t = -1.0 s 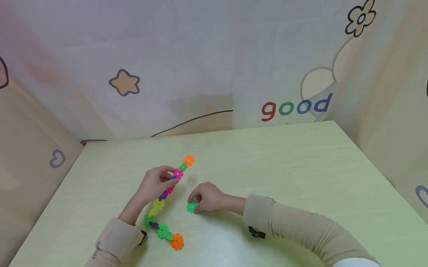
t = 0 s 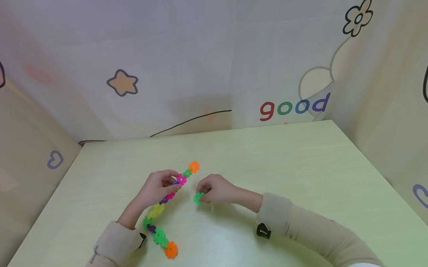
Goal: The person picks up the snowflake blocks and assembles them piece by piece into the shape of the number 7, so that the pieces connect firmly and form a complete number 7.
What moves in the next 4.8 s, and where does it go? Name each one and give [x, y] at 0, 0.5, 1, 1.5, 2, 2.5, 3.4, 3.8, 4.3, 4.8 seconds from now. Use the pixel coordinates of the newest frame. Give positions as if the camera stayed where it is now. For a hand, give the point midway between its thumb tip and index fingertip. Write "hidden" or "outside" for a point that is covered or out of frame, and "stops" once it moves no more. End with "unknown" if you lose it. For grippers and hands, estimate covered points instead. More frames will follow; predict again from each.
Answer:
green snowflake block: [199, 198] [211, 190] [217, 179] [219, 174] [215, 175] [215, 176] [213, 177] stops
multicolored snowflake block chain: [171, 196] [171, 199] [173, 202] [175, 204] [176, 206] [189, 195] [199, 184] [198, 185] stops
left hand: [186, 179] [188, 183] [190, 186] [192, 189] [194, 191] [203, 189] [206, 188] [206, 188] [205, 191] [204, 192]
right hand: [202, 195] [213, 188] [219, 177] [221, 172] [217, 174] [216, 175] [215, 176] stops

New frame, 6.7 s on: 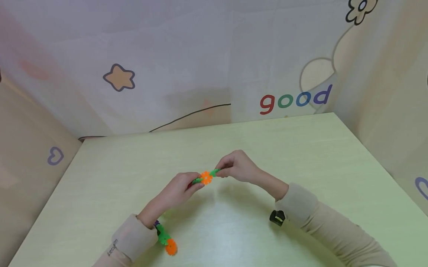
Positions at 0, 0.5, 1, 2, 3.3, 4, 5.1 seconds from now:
green snowflake block: [215, 172] [213, 176] [214, 176] [224, 173] [245, 175] [254, 186] [249, 206]
multicolored snowflake block chain: [199, 180] [199, 183] [200, 183] [187, 193] [205, 178] [217, 170] [225, 174]
left hand: [207, 183] [205, 186] [208, 186] [183, 181] [183, 178] [189, 148] [199, 145]
right hand: [218, 172] [216, 175] [217, 176] [226, 171] [247, 175] [256, 185] [247, 199]

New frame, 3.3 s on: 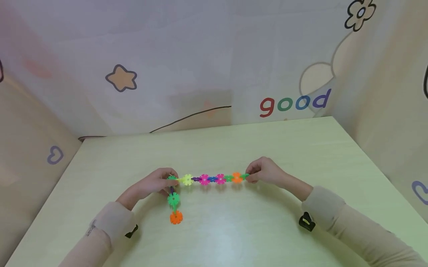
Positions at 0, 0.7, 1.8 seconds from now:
green snowflake block: [245, 177] [254, 187] [249, 207]
multicolored snowflake block chain: [205, 179] [217, 171] [225, 176]
left hand: [183, 179] [190, 149] [200, 146]
right hand: [246, 176] [255, 186] [247, 200]

